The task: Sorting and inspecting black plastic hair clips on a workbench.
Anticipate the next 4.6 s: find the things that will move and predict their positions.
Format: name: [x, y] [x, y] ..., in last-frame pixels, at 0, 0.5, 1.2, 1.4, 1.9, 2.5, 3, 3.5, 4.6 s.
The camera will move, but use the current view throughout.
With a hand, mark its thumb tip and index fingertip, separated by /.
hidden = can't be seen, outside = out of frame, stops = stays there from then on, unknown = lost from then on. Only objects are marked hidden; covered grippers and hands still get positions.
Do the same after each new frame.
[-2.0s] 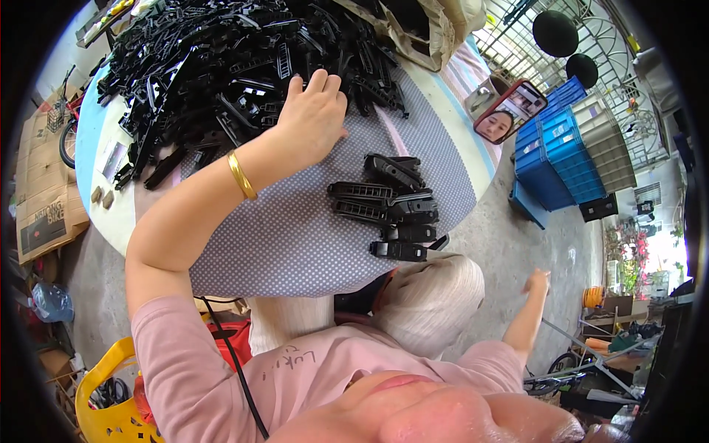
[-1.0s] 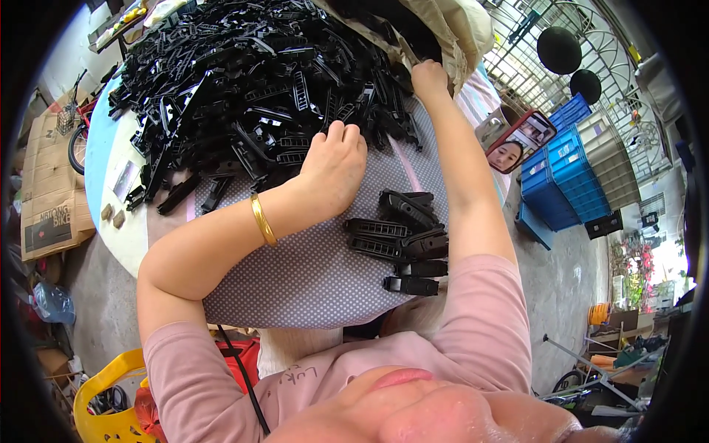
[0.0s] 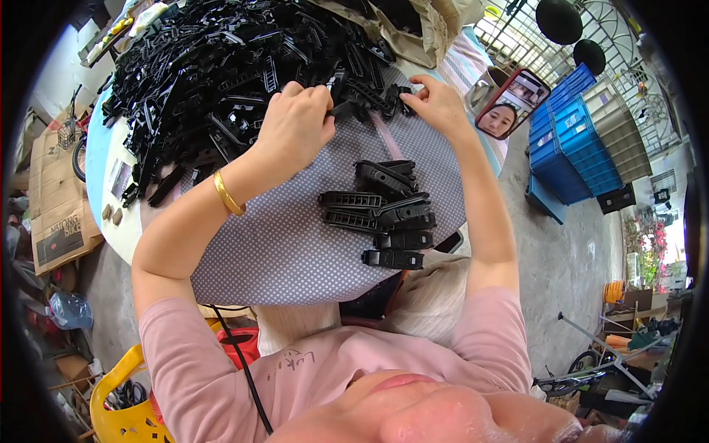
black plastic hair clip: [333, 86] [337, 80] [351, 105] [356, 107] [362, 101] [393, 189] [375, 159] stops
black plastic hair clip cover: [403, 92] [379, 80] [361, 105] [365, 109] [368, 101] [403, 191] hidden hidden hidden
black plastic hair clip: hidden [326, 148] [326, 148] [326, 148] [326, 148] [326, 148] [334, 144] [329, 74] [353, 95]
left hand: [326, 120]/[321, 110] [338, 94]/[331, 75] [328, 81]/[347, 90] [348, 107]/[350, 93] [345, 114]/[352, 87] [381, 201]/[401, 178] [323, 139]/[333, 131] [324, 92]/[318, 74] [338, 109]/[346, 84]
right hand: [400, 100]/[410, 86] [388, 95]/[383, 65] [371, 116]/[354, 93] [367, 124]/[352, 92] [366, 124]/[368, 95] [388, 53]/[381, 47] [385, 48]/[387, 38] [349, 81]/[340, 57] [378, 66]/[360, 51]

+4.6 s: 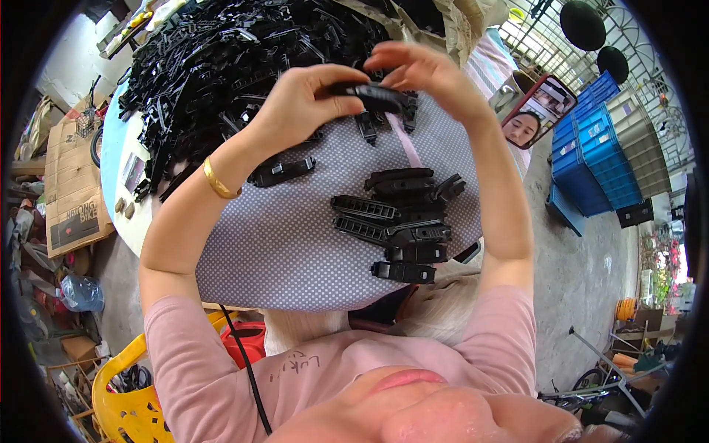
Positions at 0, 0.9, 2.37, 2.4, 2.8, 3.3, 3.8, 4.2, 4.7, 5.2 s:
black plastic hair clip: [374, 97] [419, 186] stops
black plastic hair clip: hidden [381, 114] [350, 86] [350, 86] [357, 81] [376, 92] [381, 105] [386, 155] [385, 153] [384, 161]
left hand: [359, 111]/[368, 85] [353, 136]/[378, 127] [338, 57]/[358, 73] [339, 57]/[359, 72] [358, 94]/[359, 64] [358, 103]/[367, 77] [377, 126]/[378, 107] [386, 171]/[392, 153] [377, 162]/[394, 158] [377, 146]/[394, 134]
right hand: [402, 68]/[384, 51] [419, 65]/[413, 51] [373, 88]/[372, 70] [371, 90]/[371, 72] [370, 97]/[371, 73] [375, 117]/[371, 76] [398, 95]/[387, 72] [427, 31]/[427, 22] [409, 40]/[411, 36] [423, 80]/[432, 67]

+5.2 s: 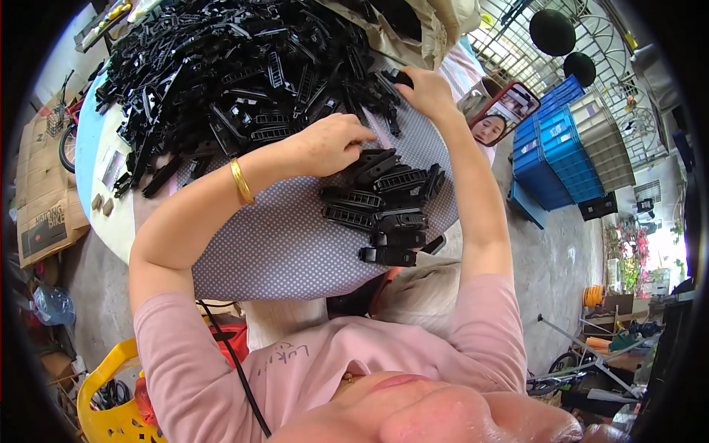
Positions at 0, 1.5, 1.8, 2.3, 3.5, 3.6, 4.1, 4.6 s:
black plastic hair clip: [398, 78] [361, 84] [364, 86] [381, 110] [397, 163] [396, 164] [396, 164] [401, 173]
left hand: [354, 144]/[370, 133] [352, 82]/[351, 73] [344, 94]/[349, 70] [367, 120]/[369, 99] [383, 174]/[393, 169] [384, 178]/[394, 170] [384, 172]/[394, 165] [385, 166]/[394, 165]
right hand: [395, 83]/[403, 71] [358, 95]/[359, 69] [360, 106]/[364, 72] [404, 68]/[388, 56] [390, 13]/[415, 5] [391, 9]/[418, 2] [384, 38]/[390, 28] [370, 88]/[376, 82]

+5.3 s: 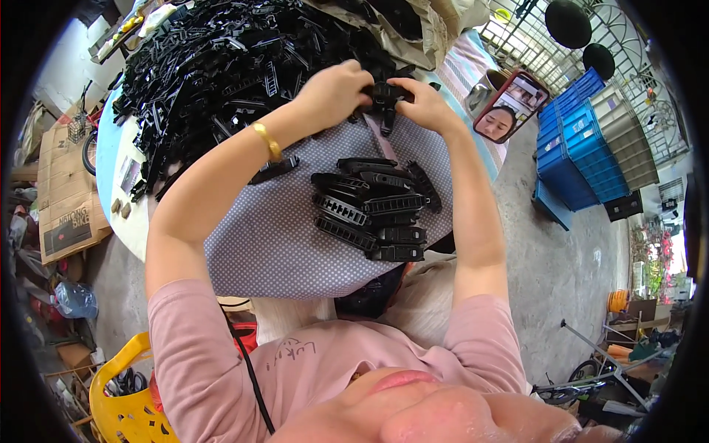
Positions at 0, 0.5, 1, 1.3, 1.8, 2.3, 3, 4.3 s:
black plastic hair clip: [381, 93] [332, 81] [334, 94] [348, 101] [350, 99] [375, 162] [364, 168] [364, 168]
black plastic hair clip: hidden hidden [425, 91] [425, 91] [425, 91] [427, 93] [419, 59] [358, 80]
left hand: [363, 97]/[367, 82] [319, 73]/[337, 81] [340, 98]/[338, 96] [339, 113]/[344, 88] [338, 110]/[346, 87] [373, 162]/[387, 143] [376, 97]/[363, 84] [350, 87]/[350, 66]
right hand: [399, 98]/[390, 82] [364, 73]/[358, 57] [343, 108]/[337, 83] [347, 117]/[346, 81] [355, 115]/[357, 92] [432, 96]/[426, 81] [415, 61]/[415, 43] [358, 98]/[363, 70]

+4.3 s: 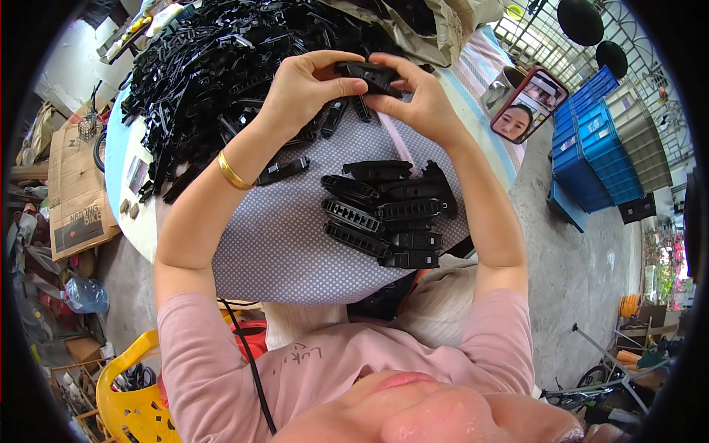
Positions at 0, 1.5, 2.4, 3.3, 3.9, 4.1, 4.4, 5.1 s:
black plastic hair clip: [369, 76] [381, 170] [381, 170] [381, 170] hidden hidden hidden hidden
black plastic hair clip: hidden [362, 75] [360, 79] [372, 70] [357, 173] stops
black plastic hair clip: hidden hidden hidden hidden [414, 81] [416, 74] [396, 63] [359, 81]
left hand: [361, 84]/[360, 62] [357, 72]/[370, 65] [351, 87]/[358, 64] [367, 80]/[368, 56] [371, 123]/[369, 108] [345, 122]/[328, 108] [353, 99]/[340, 85] [341, 60]/[355, 67]
right hand: [370, 96]/[374, 66] [404, 73]/[405, 58] [373, 85]/[367, 73] [379, 96]/[380, 73] [426, 85]/[420, 74] [415, 81]/[418, 75] [405, 65]/[392, 56] [371, 93]/[363, 69]

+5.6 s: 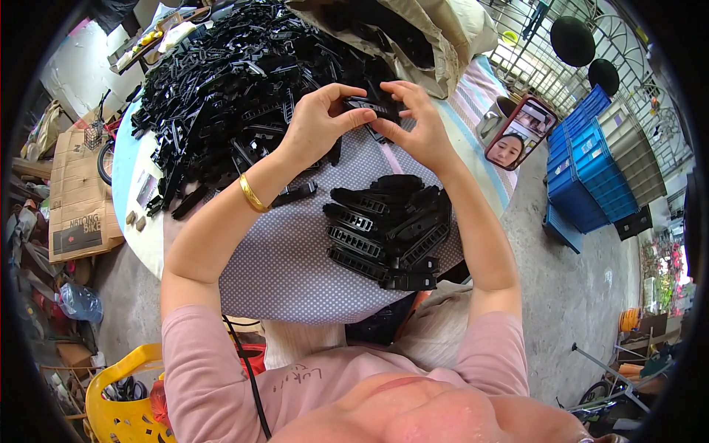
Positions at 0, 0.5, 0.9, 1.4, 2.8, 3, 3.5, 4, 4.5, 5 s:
black plastic hair clip: [371, 109] [370, 101] [369, 108] [372, 111] [408, 190] stops
black plastic hair clip: hidden hidden hidden hidden [370, 125] [354, 123] [361, 127] [365, 124] [373, 119] [376, 111]
black plastic hair clip cover: hidden hidden hidden hidden [419, 114] [412, 109] [400, 106] [383, 117] [380, 116] [382, 110]
left hand: [365, 114]/[361, 97] [365, 110]/[365, 86] [364, 118]/[364, 92] [364, 122]/[370, 100] [379, 124]/[368, 114] [363, 103]/[364, 114] [356, 114]/[366, 114] [358, 102]/[370, 118] [369, 125]/[372, 106] [372, 129]/[377, 107]
right hand: [375, 121]/[384, 88] [379, 120]/[386, 115] [373, 128]/[383, 123] [373, 130]/[382, 106] [418, 113]/[414, 100] [413, 100]/[404, 94] [391, 105]/[381, 98] [375, 129]/[373, 101] [377, 138]/[378, 103] [390, 120]/[385, 101]

